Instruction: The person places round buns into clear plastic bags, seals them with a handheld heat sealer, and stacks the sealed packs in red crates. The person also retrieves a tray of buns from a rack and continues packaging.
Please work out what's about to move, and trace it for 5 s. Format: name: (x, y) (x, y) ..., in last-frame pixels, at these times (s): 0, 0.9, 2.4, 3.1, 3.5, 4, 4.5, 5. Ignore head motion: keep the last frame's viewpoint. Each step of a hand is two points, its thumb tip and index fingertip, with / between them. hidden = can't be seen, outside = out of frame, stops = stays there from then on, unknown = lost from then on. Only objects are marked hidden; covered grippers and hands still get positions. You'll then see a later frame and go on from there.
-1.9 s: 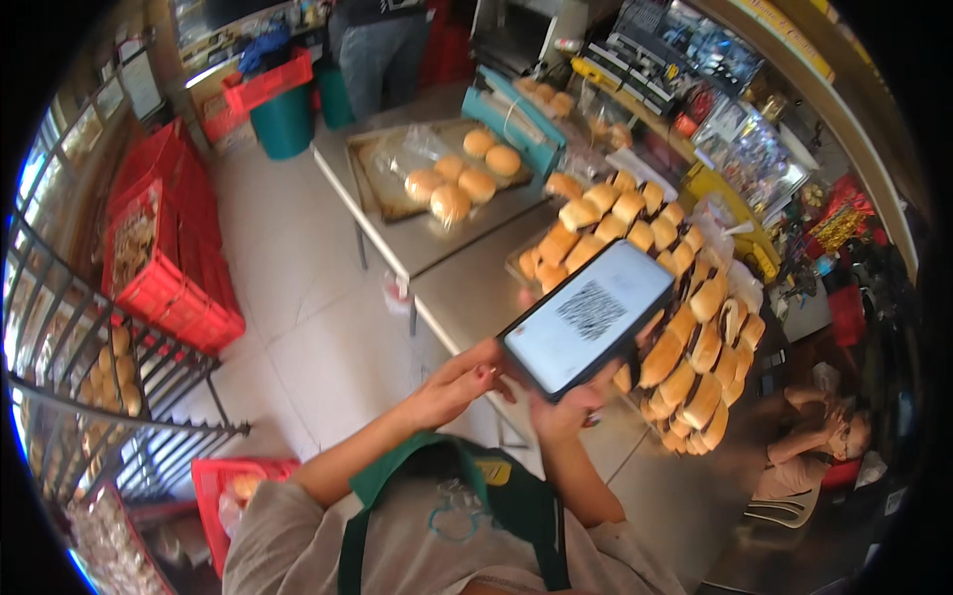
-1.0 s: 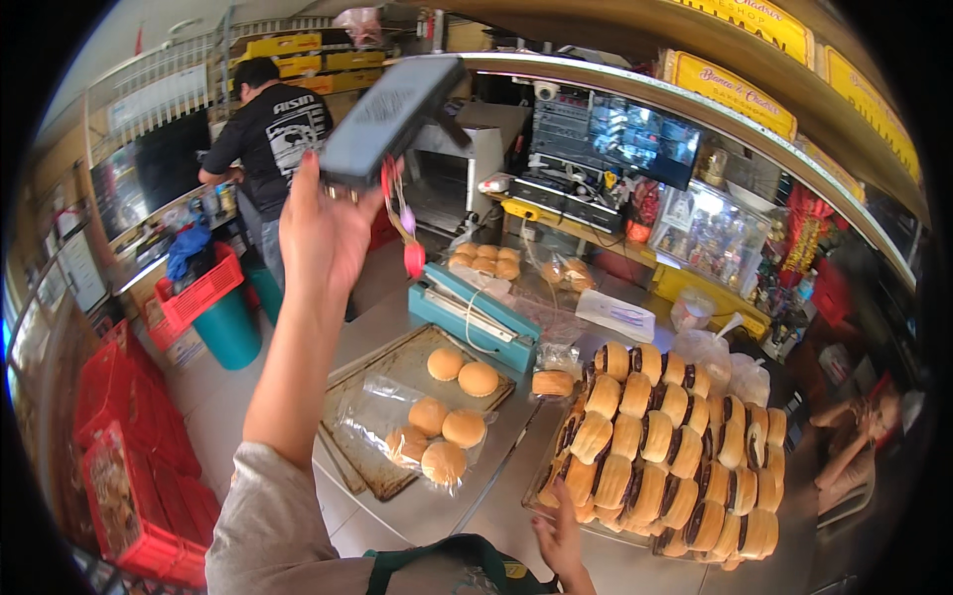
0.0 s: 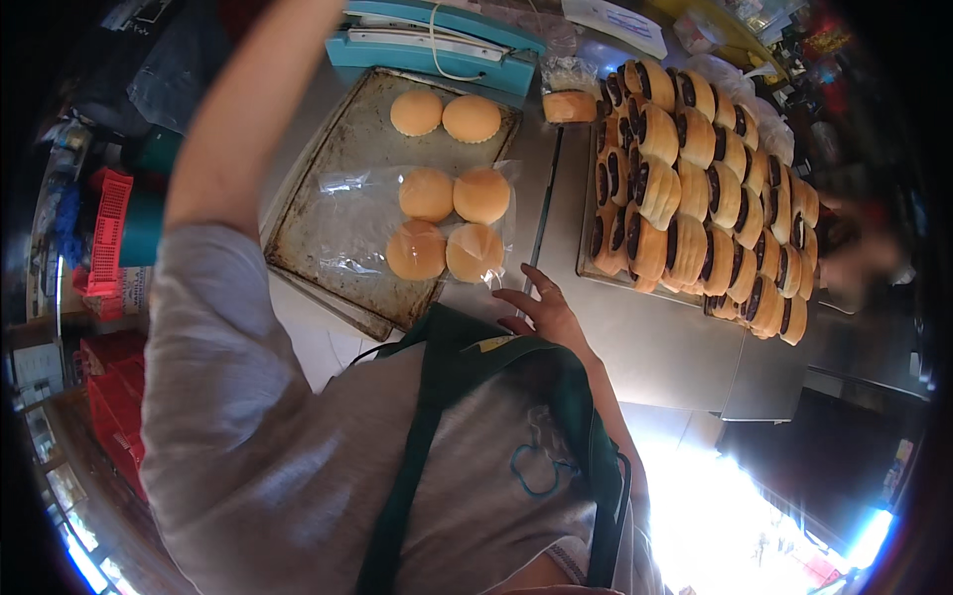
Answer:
clear plastic bag of round buns: (435, 223) (510, 190) (545, 181) (542, 177) (548, 185) (536, 190) (523, 194) (531, 192)
round golden bun: (472, 119) (472, 119) (456, 164) (481, 287) (484, 233) (480, 201) stops
round golden bun: (417, 113) (417, 113) (417, 113) (417, 113) (417, 113) (417, 113) (417, 113) (409, 171)
right hand: (505, 323)/(499, 281) (584, 206)/(587, 210) (515, 278)/(515, 233) (531, 258)/(542, 204) (512, 269)/(514, 219) (484, 274)/(472, 229) (480, 278)/(462, 242) (495, 277)/(484, 227)

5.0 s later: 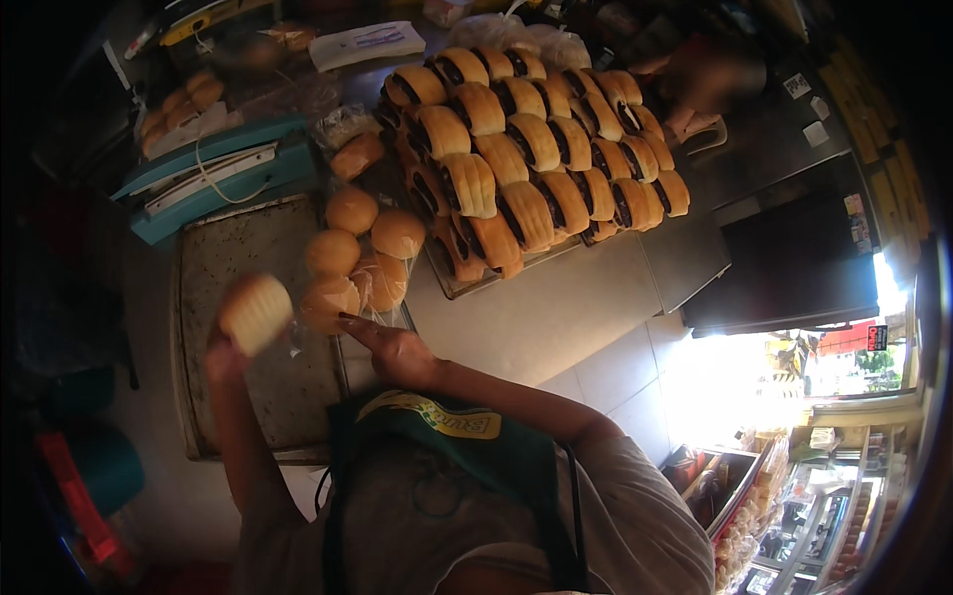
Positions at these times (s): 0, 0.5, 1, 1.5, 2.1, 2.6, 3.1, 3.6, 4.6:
clear plastic bag of round buns: (362, 262) (361, 252) (352, 261) (355, 262) (358, 263) (352, 279) (356, 270) (360, 267) (383, 327)
round golden bun: (329, 302) (316, 280) (312, 280) (314, 282) (325, 286) (307, 314) (306, 298) (308, 290) hidden
round golden bun: (255, 314) (348, 320) (359, 313) (353, 318) (359, 320) (356, 336) (354, 318) (362, 318) hidden
left hand: (234, 336)/(258, 281) (358, 345)/(333, 303) (356, 339)/(342, 303) (339, 305)/(298, 276) (333, 300)/(298, 295) (313, 318)/(284, 308) (346, 335)/(305, 296) (365, 343)/(351, 299) (256, 292)/(255, 259)
right hand: (382, 351)/(343, 318) (371, 359)/(334, 322) (361, 369)/(323, 331) (366, 357)/(325, 334) (369, 363)/(330, 352) (371, 357)/(340, 345) (360, 376)/(326, 366) (367, 377)/(344, 367) (432, 198)/(467, 209)

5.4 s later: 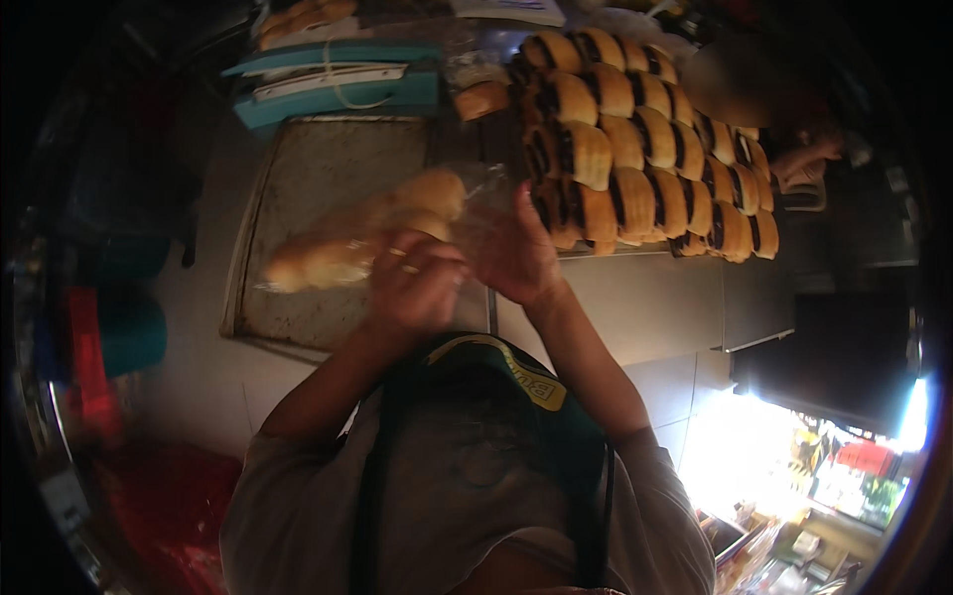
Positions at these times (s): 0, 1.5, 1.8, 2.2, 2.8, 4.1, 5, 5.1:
clear plastic bag of round buns: (380, 231) (175, 385) (176, 330) (188, 258) (216, 276) (203, 282) (230, 115) (234, 101)
left hand: (437, 265)/(447, 269) (152, 417)/(173, 387) (159, 346)/(175, 331) (165, 240)/(181, 232) (202, 242)/(230, 244) (214, 229)/(238, 242) (230, 79)/(245, 79) (236, 65)/(250, 65)
right hand: (517, 191)/(461, 205) (178, 350)/(178, 350) (184, 297)/(183, 295) (220, 263)/(221, 247) (235, 343)/(243, 332) (190, 359)/(210, 351) (248, 154)/(245, 155) (254, 139)/(251, 139)

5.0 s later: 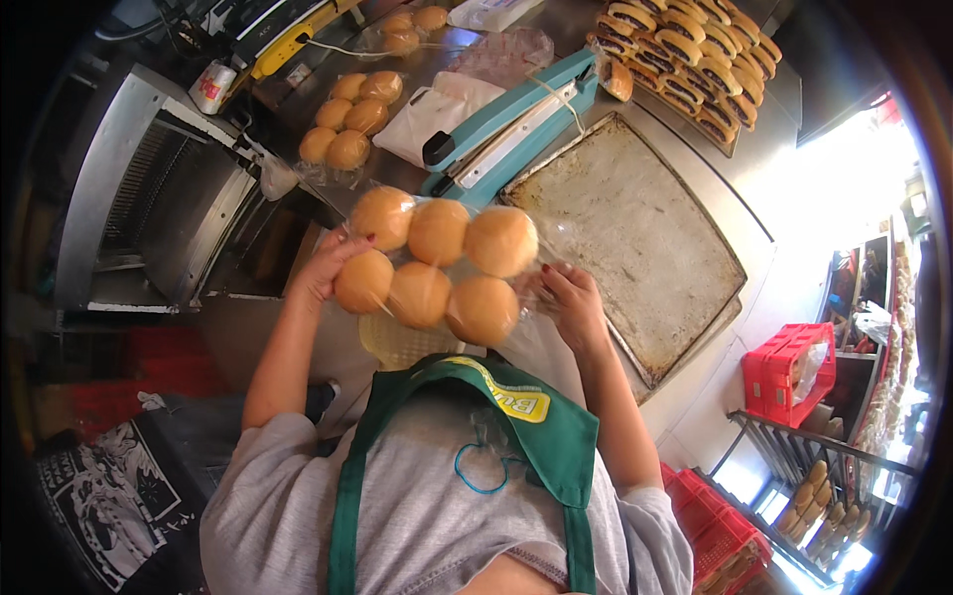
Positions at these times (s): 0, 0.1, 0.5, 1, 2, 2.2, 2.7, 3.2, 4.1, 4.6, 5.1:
clear plastic bag of round buns: (439, 265) (419, 251) (377, 191) (408, 130) (437, 95) (441, 92) (439, 94) (445, 101) (440, 87) stops
teal heat sealer: (509, 131) (509, 131) (509, 131) (509, 131) (509, 131) (509, 131) (509, 131) (512, 111) (544, 128) (548, 138) (556, 130)
left hand: (371, 238)/(376, 230) (355, 221)/(360, 213) (330, 151)/(339, 148) (378, 97)/(388, 101) (492, 130)/(514, 103) (491, 135)/(513, 106) (492, 137)/(512, 107) (495, 193)/(509, 171) (482, 239)/(506, 222) (474, 252)/(495, 234) (496, 228)/(512, 206)
right hand: (546, 268)/(538, 274) (523, 253)/(515, 258) (473, 206)/(456, 210) (518, 173)/(505, 182) (545, 152)/(540, 167) (555, 128)/(553, 140) (555, 150)/(537, 171) (533, 160)/(526, 165) (463, 149)/(475, 136) stops

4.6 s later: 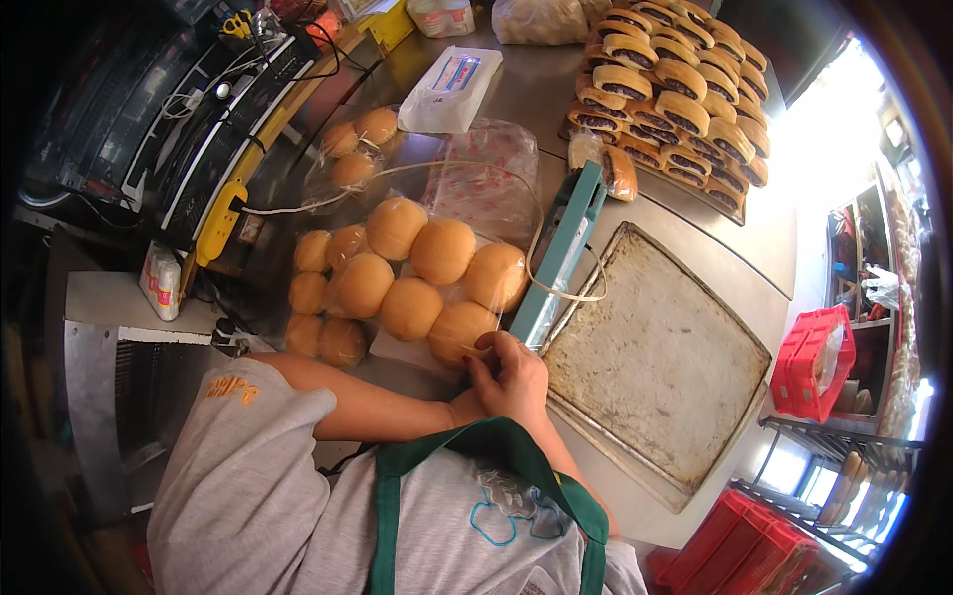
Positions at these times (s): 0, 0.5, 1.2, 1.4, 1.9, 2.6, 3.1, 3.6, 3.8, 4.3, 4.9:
clear plastic bag of round buns: (429, 280) (421, 284) (407, 293) (409, 301) (437, 252) (533, 218) (646, 400) (775, 363) (845, 303) (757, 245) (757, 245)
clear plastic bag of round buns: (325, 300) (325, 300) (325, 300) (325, 300) (325, 300) (325, 300) (325, 300) (325, 300) (325, 300) (325, 300) (350, 286)
teal heat sealer: (554, 268) (564, 265) (568, 274) (539, 294) stops
left hand: (508, 432)/(523, 403) (528, 419)/(539, 387) (528, 434)/(539, 415) (421, 365)/(401, 338) (374, 240)/(371, 222) (370, 158)/(414, 135) (633, 382)/(642, 323) (543, 357)/(571, 305) (537, 341)/(564, 292) (386, 300)/(386, 277) (318, 298)/(329, 293)
right hand: (473, 359)/(485, 346) (477, 355)/(490, 345) (505, 325)/(512, 319) (613, 351)/(612, 343) (619, 388)/(622, 377) (703, 406)/(647, 330) (671, 482)/(674, 439) (813, 422)/(817, 383) (867, 367)/(868, 334) (744, 353)/(739, 342) (669, 451)/(675, 440)

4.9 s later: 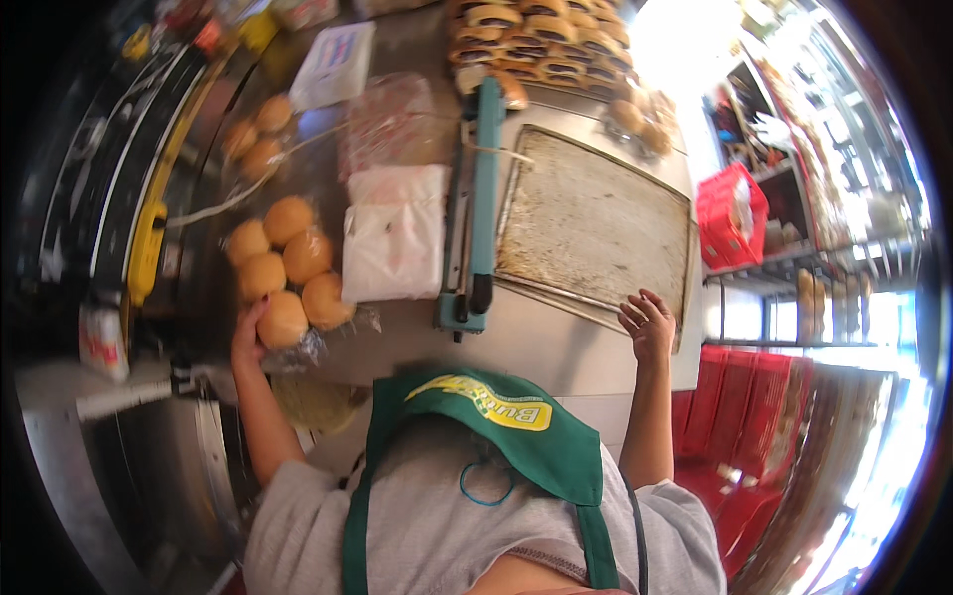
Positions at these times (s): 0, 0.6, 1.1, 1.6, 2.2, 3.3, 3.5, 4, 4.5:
clear plastic bag of round buns: (643, 119) (643, 119) (643, 119) (706, 125) hidden hidden hidden outside outside
clear plastic bag of round buns: (289, 274) (324, 117) (657, 123) (677, 134) (694, 336) (709, 580) (709, 587) (724, 590) (745, 584)
left hand: (262, 297)/(271, 291) (235, 188)/(253, 163) (645, 91)/(628, 92) (651, 100)/(644, 106) (616, 321)/(618, 306) (723, 576)/(733, 562) (731, 585)/(736, 573) (749, 585)/(746, 583) (757, 578)/(753, 577)
right hand: (643, 297)/(642, 290) (680, 244)/(676, 238) (686, 136)/(679, 141) (708, 147)/(700, 143) (731, 374)/(721, 342) outside/(702, 585) outside outside outside

